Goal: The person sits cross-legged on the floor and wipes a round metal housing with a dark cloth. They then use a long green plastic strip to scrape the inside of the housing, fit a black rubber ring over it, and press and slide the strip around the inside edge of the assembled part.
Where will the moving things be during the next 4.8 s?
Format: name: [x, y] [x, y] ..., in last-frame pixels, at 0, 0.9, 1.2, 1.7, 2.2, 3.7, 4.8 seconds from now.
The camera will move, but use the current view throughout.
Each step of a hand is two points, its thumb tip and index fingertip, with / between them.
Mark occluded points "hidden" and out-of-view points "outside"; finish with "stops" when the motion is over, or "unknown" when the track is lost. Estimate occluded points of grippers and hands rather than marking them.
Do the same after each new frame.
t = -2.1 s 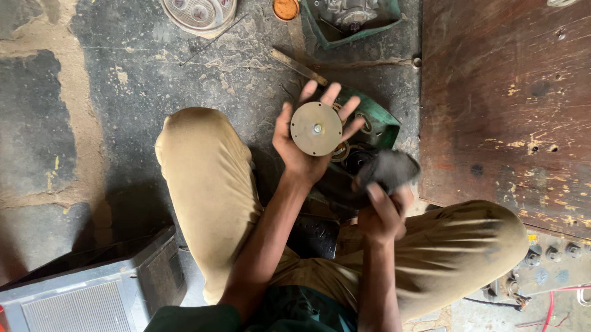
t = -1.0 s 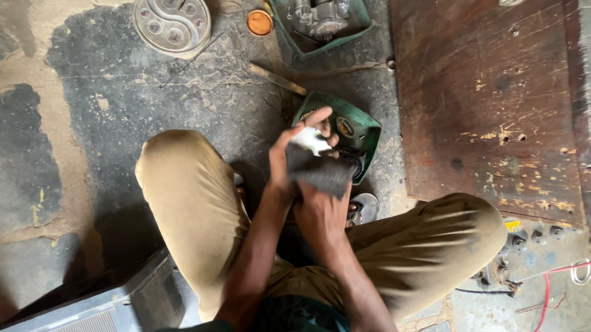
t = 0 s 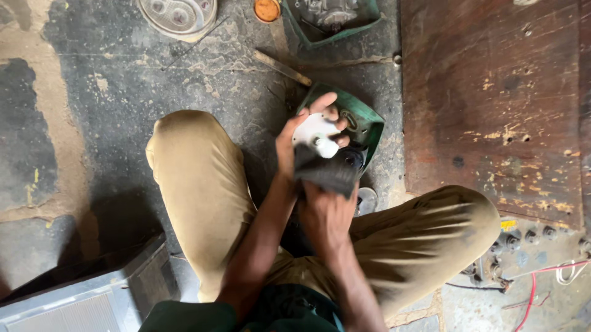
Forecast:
shiny metal disc with centre stud: [316, 138] [305, 135] [302, 135] [312, 127] [302, 135] [306, 143] [309, 161]
dark cloth: [327, 172] [321, 168] [317, 157] [325, 148] [320, 160] [340, 151] [344, 150]
left hand: [301, 116]/[332, 99] [287, 113]/[316, 97] [284, 116]/[316, 100] [291, 110]/[323, 105] [285, 107]/[312, 113] [296, 127]/[315, 118] [312, 126]/[349, 125]
right hand: [308, 184]/[303, 167] [306, 190]/[302, 161] [307, 190]/[300, 162] [307, 182]/[300, 163] [310, 193]/[300, 166] [327, 185]/[321, 163] [329, 166]/[334, 162]

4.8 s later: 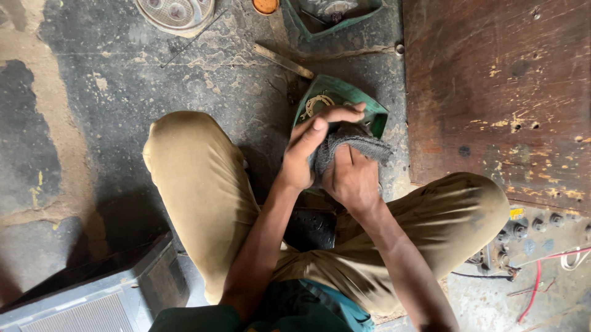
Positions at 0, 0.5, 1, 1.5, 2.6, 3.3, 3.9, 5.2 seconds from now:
shiny metal disc with centre stud: [315, 155] [312, 153] [308, 150] [314, 147] [303, 134] [303, 134] [301, 130] [417, 83]
dark cloth: [349, 143] [324, 181] [340, 147] [341, 150] [491, 188] [471, 196] [471, 192] [458, 189]
left hand: [318, 119]/[355, 117] [337, 146]/[360, 140] [271, 113]/[342, 122] [288, 108]/[348, 124] [258, 99]/[265, 106] [301, 104]/[297, 104] [287, 127]/[291, 121] [373, 94]/[371, 82]
right hand: [333, 160]/[339, 155] [330, 151]/[322, 142] [335, 171]/[326, 160] [335, 164]/[333, 157] [544, 214]/[533, 203] [517, 214]/[506, 210] [512, 206]/[500, 200] [500, 202]/[492, 200]

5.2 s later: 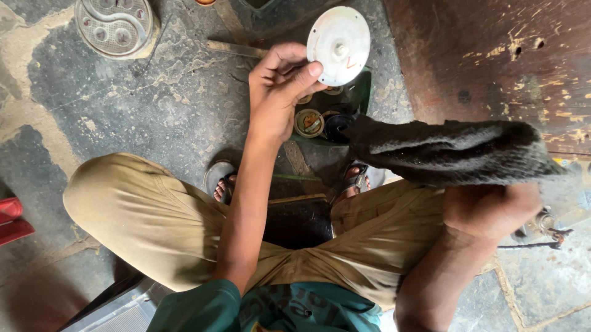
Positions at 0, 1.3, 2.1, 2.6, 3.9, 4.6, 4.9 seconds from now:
shiny metal disc with centre stud: [339, 46] [315, 73] [332, 84] [327, 68] [334, 69] [334, 84] [334, 84]
dark cloth: [452, 152] [490, 158] [475, 157] [467, 155] [462, 150] [427, 139] [412, 139]
left hand: [315, 67]/[310, 54] [307, 74]/[302, 65] [323, 73]/[326, 63] [318, 88]/[333, 75] [319, 68]/[316, 49] [321, 110]/[308, 104] [306, 109]/[307, 98]
right hand: [510, 159]/[498, 158] [548, 167]/[543, 146] [529, 165]/[523, 148] [526, 161]/[518, 145] [515, 151]/[511, 137] [458, 139]/[456, 123] [442, 136]/[442, 124]

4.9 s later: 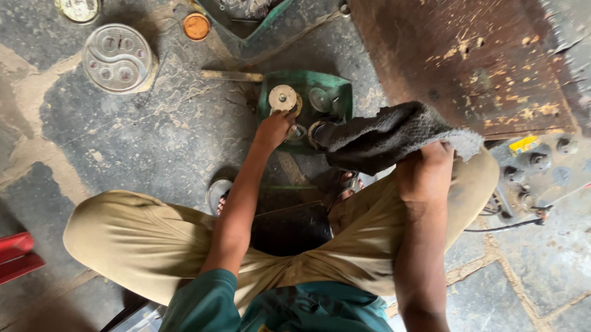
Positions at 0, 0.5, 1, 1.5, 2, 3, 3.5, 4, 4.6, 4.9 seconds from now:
dark cloth: hidden [336, 156] [276, 151] [222, 144] [247, 146] [191, 140] [215, 131] [239, 175] [187, 189] [187, 189]
round metal housing with orange insert: [293, 131] [280, 87] [260, 120] [258, 133] [249, 141] [254, 142] [222, 135] [167, 131] [233, 151] [229, 146]
left hand: [297, 124]/[297, 113] [257, 79]/[262, 80] [230, 114]/[253, 87] [221, 130]/[270, 104] [233, 131]/[261, 111] [238, 135]/[263, 112] [201, 133]/[241, 114] [142, 140]/[158, 113] [215, 139]/[253, 115] [215, 136]/[238, 106]
right hand: [419, 131]/[417, 121] [418, 126]/[403, 114] [349, 157]/[342, 151] [315, 135]/[316, 129] [296, 164]/[292, 157] [305, 146]/[306, 129] [319, 127]/[324, 116] [300, 166]/[302, 168] [299, 179]/[298, 176] [294, 175]/[291, 169]

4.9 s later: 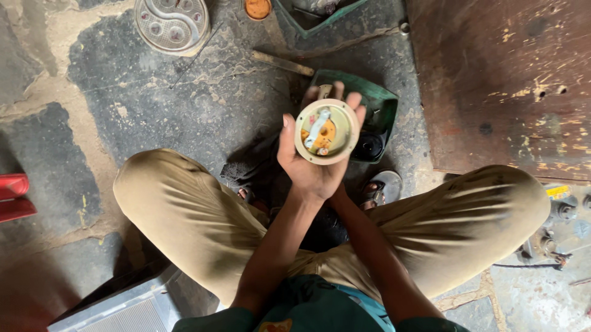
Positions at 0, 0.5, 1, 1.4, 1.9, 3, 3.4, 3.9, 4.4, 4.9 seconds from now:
round metal housing with orange insert: [326, 131] [300, 131] [312, 132] [310, 130] [309, 131] [311, 133] [312, 133] [312, 133] [306, 133] [303, 133]
long green strip (hacksaw blade): hidden [425, 53] [405, 109] [412, 108] [410, 104] [413, 112] [405, 110] [411, 110] [399, 118] [397, 112]
left hand: [283, 118]/[316, 93] [262, 120]/[299, 96] [276, 119]/[313, 102] [276, 117]/[307, 102] [276, 117]/[305, 101] [278, 121]/[306, 104] [278, 122]/[307, 105] [279, 123]/[305, 103] [271, 123]/[297, 104] [270, 122]/[296, 104]
right hand: [311, 175]/[309, 168] [408, 124]/[399, 123] [370, 130]/[372, 129] [365, 134]/[367, 133] [361, 133]/[368, 134] [363, 133]/[369, 136] [363, 140]/[366, 140] [364, 136]/[368, 137] [351, 141]/[360, 141] [351, 140]/[356, 141]

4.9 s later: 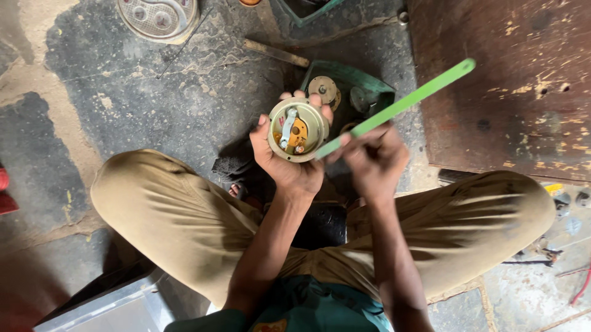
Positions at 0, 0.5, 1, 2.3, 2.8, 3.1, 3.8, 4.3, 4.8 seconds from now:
round metal housing with orange insert: [297, 129] [294, 131] [293, 131] [335, 127] [318, 134] [317, 139] [318, 140] [310, 138] [304, 135]
long green strip (hacksaw blade): [395, 109] [398, 99] [401, 106] [444, 97] [452, 93] [450, 102] [440, 108] [447, 106] [412, 108]
left hand: [263, 118]/[290, 99] [257, 121]/[282, 99] [256, 121]/[282, 98] [296, 119]/[328, 104] [280, 118]/[320, 101] [280, 120]/[323, 104] [282, 119]/[324, 108] [273, 122]/[317, 105] [270, 115]/[312, 104]
right hand: [347, 137]/[352, 138] [350, 127]/[360, 128] [350, 135]/[356, 135] [409, 115]/[409, 112] [372, 129]/[390, 120] [373, 134]/[385, 128] [364, 145]/[378, 136] [368, 140]/[383, 134] [344, 145]/[361, 136]

